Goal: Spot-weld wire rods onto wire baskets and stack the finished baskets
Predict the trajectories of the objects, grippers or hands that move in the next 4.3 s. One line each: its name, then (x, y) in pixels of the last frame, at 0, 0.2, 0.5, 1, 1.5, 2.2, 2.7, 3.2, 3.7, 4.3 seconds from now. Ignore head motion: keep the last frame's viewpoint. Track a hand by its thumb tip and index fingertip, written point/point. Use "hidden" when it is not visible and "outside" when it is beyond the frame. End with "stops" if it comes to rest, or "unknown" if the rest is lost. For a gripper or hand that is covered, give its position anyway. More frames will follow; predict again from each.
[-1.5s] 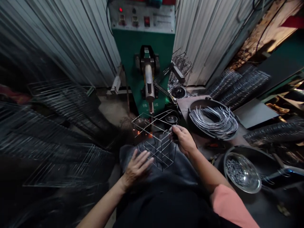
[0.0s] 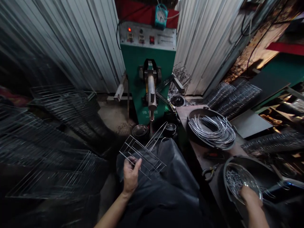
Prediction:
wire basket: (144, 155) (143, 157) (143, 154) (145, 155) (141, 158) (143, 150) (143, 143) (142, 139) (143, 140) (139, 140)
short wire rod: hidden hidden (180, 149) (177, 147) (160, 140) (158, 128) (157, 123) (155, 120) hidden hidden
left hand: (141, 159)/(135, 159) (140, 164)/(134, 161) (139, 159)/(133, 160) (143, 164)/(138, 168) (139, 171)/(134, 174) (139, 154)/(135, 158) (140, 145)/(136, 149) (140, 140)/(136, 144) (141, 141)/(136, 145) (139, 139)/(134, 143)

